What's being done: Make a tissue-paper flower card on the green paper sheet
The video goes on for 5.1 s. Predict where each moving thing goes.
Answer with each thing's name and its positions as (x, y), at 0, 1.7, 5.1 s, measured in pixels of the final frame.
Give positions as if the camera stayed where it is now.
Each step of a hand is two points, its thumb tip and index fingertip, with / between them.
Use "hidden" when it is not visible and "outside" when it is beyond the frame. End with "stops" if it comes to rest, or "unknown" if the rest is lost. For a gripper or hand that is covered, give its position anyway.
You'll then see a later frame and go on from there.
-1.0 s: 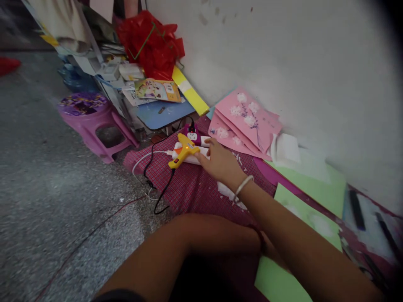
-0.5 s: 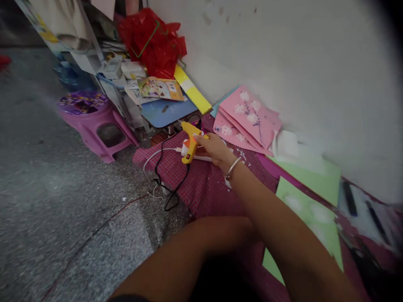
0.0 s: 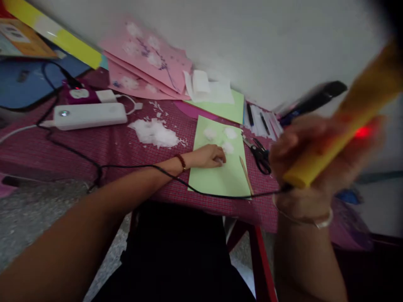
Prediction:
yellow hot glue gun: (343, 122) (252, 180) (112, 87)
left hand: (225, 165)/(228, 159) (221, 160)/(222, 163) (172, 139)/(176, 139)
right hand: (388, 106)/(370, 124) (246, 182)/(251, 177) unknown

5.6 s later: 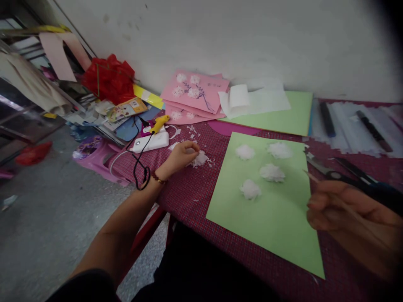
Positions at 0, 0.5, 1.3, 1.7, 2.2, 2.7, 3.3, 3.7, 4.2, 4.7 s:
pointed wooden stick: (345, 207) (310, 201) (305, 209) (338, 206) (375, 224) (332, 220) (316, 214) (345, 220) (333, 221) (323, 216)
small white tissue piece: (196, 152) (257, 192) (261, 195) (254, 191) hidden hidden hidden hidden hidden hidden
small white tissue piece: hidden hidden hidden (218, 192) (218, 192) (218, 192) (218, 192) (222, 202) (213, 186) (229, 191)
left hand: (199, 154)/(199, 154) (255, 193)/(249, 188) (252, 198)/(251, 189) (251, 190)/(245, 192) (259, 194)/(253, 198) (258, 187)/(250, 190) (232, 183)/(228, 185) (225, 209)/(229, 205) (213, 190)/(213, 186) (233, 196)/(225, 195)
right hand: (316, 201)/(311, 189) (278, 199)/(295, 199) (273, 204)/(285, 201) (323, 190)/(291, 186) (349, 191)/(315, 207) (309, 196)/(291, 211) (293, 194)/(280, 208) (319, 193)/(299, 208) (307, 197)/(291, 211) (302, 195)/(288, 209)

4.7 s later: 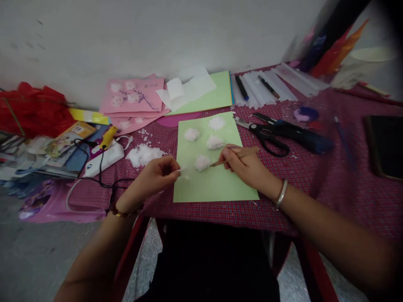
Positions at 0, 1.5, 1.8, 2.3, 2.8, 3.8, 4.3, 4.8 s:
pointed wooden stick: (235, 157) (244, 153) (226, 171) (230, 169) (237, 158) (240, 157) (229, 162) (233, 158)
small white tissue piece: (184, 172) (200, 159) (210, 171) (207, 167) (188, 152) (208, 166) hidden hidden
left hand: (183, 174)/(178, 176) (196, 157)/(191, 156) (201, 173)/(201, 174) (188, 171)/(191, 169) (185, 155)/(180, 160) (202, 164)/(205, 166) (204, 164)/(206, 166) (154, 154)/(157, 152)
right hand: (222, 149)/(222, 164) (229, 143)/(224, 159) (213, 165)/(215, 175) (215, 168)/(221, 174) (222, 155)/(229, 163) (227, 149)/(229, 163) (217, 157)/(223, 168) (220, 152)/(225, 162)

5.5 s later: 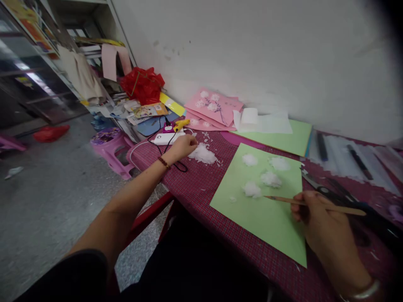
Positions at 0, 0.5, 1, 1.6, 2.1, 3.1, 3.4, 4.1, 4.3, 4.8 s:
pointed wooden stick: (315, 205) (313, 205) (316, 205) (319, 206) (301, 206) (299, 209) (288, 207) (310, 204) stops
small white tissue piece: hidden hidden hidden (212, 154) (236, 183) (251, 194) hidden hidden hidden hidden
left hand: (196, 147)/(197, 150) (210, 159)/(212, 159) (212, 158)/(211, 159) (209, 149)/(209, 152) (238, 180)/(234, 183) (250, 188)/(250, 192) (248, 175)/(246, 177) (190, 151)/(188, 153) (196, 155)/(198, 155) (199, 148)/(201, 149)
right hand: (301, 190)/(296, 199) (300, 190)/(294, 199) (305, 190)/(297, 200) (305, 190)/(298, 200) (290, 192)/(284, 204) (287, 195)/(281, 207) (277, 195)/(275, 208) (296, 189)/(291, 199) stops

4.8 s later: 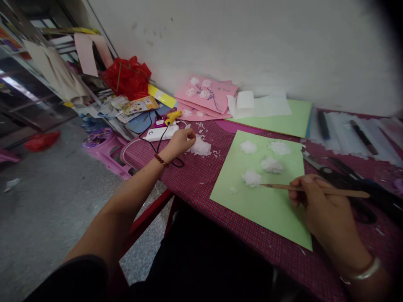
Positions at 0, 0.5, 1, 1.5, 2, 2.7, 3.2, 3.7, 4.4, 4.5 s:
pointed wooden stick: (315, 190) (315, 190) (313, 189) (314, 194) (303, 192) stops
small white tissue piece: hidden (197, 138) (201, 136) (200, 141) (188, 136) (172, 130) (185, 144) (198, 150) (226, 164) (240, 175)
left hand: (194, 141)/(196, 141) (195, 137)/(194, 140) (200, 141)/(200, 136) (204, 143)/(205, 139) (219, 158)/(219, 160) (172, 137)/(175, 138) (180, 144)/(188, 144) (187, 138)/(187, 139) (226, 161)/(227, 160) (236, 174)/(237, 173)
right hand: (298, 176)/(292, 186) (299, 176)/(292, 186) (299, 176)/(293, 185) (301, 178)/(293, 191) (290, 180)/(284, 193) (282, 186)/(281, 198) (284, 186)/(281, 198) (284, 186)/(282, 198) (286, 182)/(282, 196) (287, 182)/(283, 196)

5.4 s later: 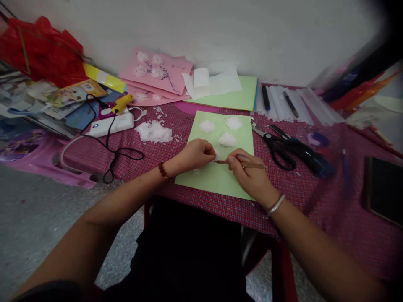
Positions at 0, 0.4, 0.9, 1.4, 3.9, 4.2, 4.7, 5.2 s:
pointed wooden stick: (239, 164) (238, 166) (245, 164) (246, 162) (245, 166) (253, 161) (245, 164) (245, 163)
small white tissue piece: hidden hidden hidden hidden (155, 132) (182, 159) (198, 161) (213, 162)
left hand: (212, 156)/(213, 160) (201, 142)/(204, 141) (197, 145)/(202, 146) (198, 145)/(202, 146) (154, 133)/(151, 135) (182, 159)/(183, 158) (190, 140)/(190, 144) (209, 167)/(210, 166)
right hand: (229, 157)/(229, 168) (227, 158)/(229, 169) (234, 154)/(233, 168) (237, 151)/(235, 164) (244, 166)/(240, 176) (240, 152)/(237, 166) (230, 158)/(231, 167) (232, 157)/(231, 166)

